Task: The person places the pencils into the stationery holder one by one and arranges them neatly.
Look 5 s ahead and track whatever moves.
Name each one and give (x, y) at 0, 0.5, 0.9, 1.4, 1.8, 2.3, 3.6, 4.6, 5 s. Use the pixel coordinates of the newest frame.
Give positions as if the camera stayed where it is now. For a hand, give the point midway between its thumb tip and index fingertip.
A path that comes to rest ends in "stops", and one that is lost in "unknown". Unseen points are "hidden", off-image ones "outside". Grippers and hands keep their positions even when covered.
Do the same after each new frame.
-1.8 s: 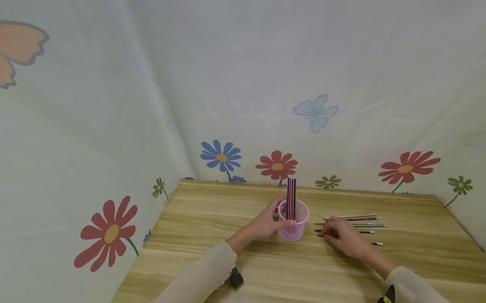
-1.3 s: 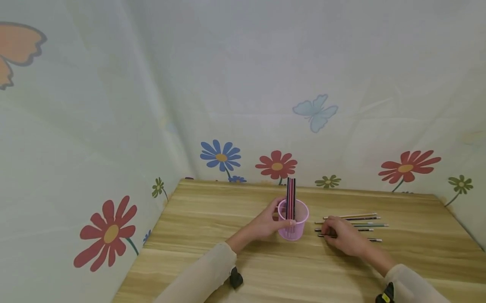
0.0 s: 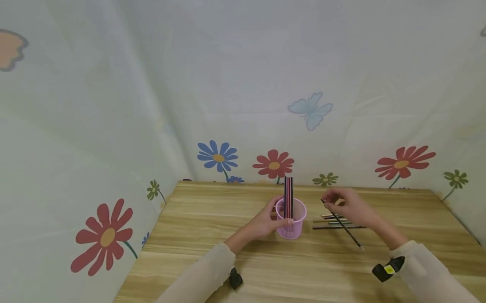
black pencil with white eraser: (342, 225) (325, 203) (314, 189) (308, 187) (302, 194) (298, 203) (294, 205) stops
right hand: (316, 202) (313, 178) (310, 162) (306, 161) (300, 169) (294, 179) (293, 190) (311, 221) (310, 225)

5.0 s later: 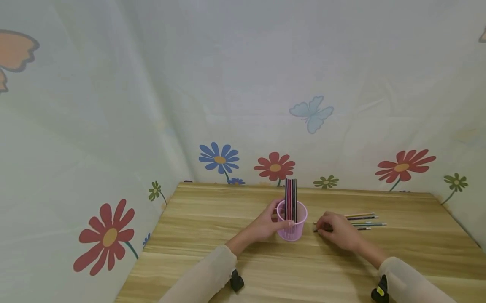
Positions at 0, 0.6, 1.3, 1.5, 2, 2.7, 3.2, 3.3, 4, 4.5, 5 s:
black pencil with white eraser: (342, 230) (345, 238) (344, 241) (346, 241) (346, 241) (345, 240) (341, 227) (338, 221) (320, 199) (310, 190) (302, 188)
right hand: (311, 227) (310, 232) (309, 232) (309, 232) (309, 232) (309, 230) (309, 207) (309, 199) (303, 172) (303, 162) (301, 161)

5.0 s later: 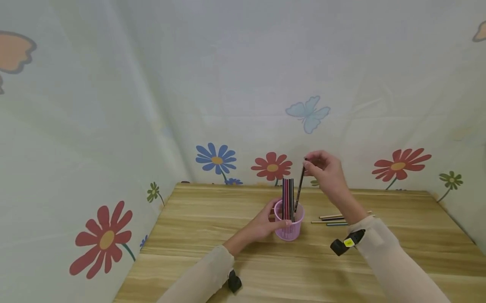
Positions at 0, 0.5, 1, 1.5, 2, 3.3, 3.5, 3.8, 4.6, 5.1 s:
black pencil with white eraser: (300, 188) (293, 201) (290, 206) stops
teal pencil: (354, 224) (354, 224) (354, 224) (354, 224) (354, 224) (354, 224) (354, 224) (356, 224) (361, 237) (361, 239)
right hand: (298, 161) (289, 173) (284, 180) (283, 183) (284, 187) (322, 216) (324, 218) (324, 221) (323, 226) (323, 227)

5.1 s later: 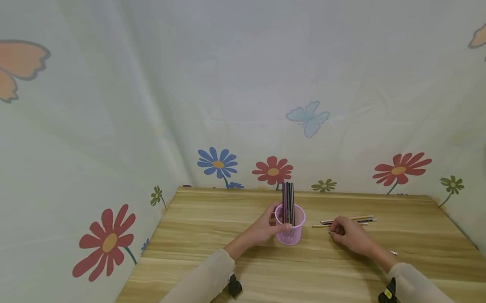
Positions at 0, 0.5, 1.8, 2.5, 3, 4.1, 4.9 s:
teal pencil: (361, 243) (355, 244) (352, 245) (338, 226) (315, 200) (297, 210) (294, 210)
right hand: (324, 231) (322, 226) (318, 232) (314, 198) (309, 171) (291, 183) (289, 189)

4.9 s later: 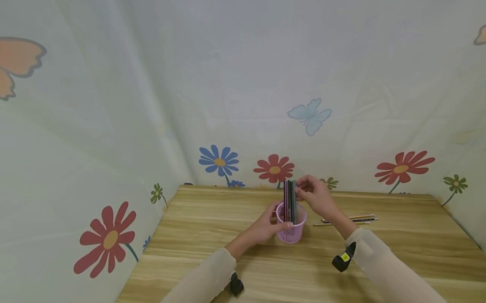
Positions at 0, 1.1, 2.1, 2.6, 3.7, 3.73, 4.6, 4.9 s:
yellow pencil: (341, 224) (341, 224) (341, 224) (344, 234) (342, 235) (341, 234) (315, 189) (305, 184)
right hand: (290, 187) (315, 210) (311, 223) (310, 229) (310, 212) (310, 209) (306, 164) (302, 158)

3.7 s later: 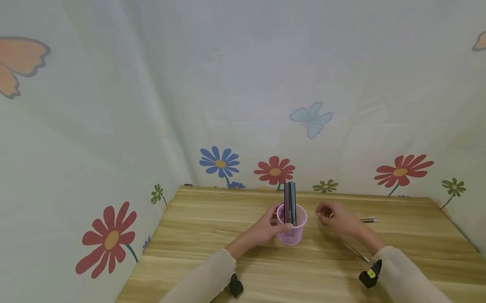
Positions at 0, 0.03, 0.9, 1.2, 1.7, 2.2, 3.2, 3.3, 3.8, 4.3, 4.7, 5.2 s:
yellow pencil: (342, 237) (342, 236) (316, 191) (307, 186) (295, 200) (289, 209) stops
right hand: (310, 213) (310, 211) (308, 166) (303, 160) (293, 171) (284, 184) (282, 191) (282, 192) (293, 197) (314, 211) (323, 221) (320, 225)

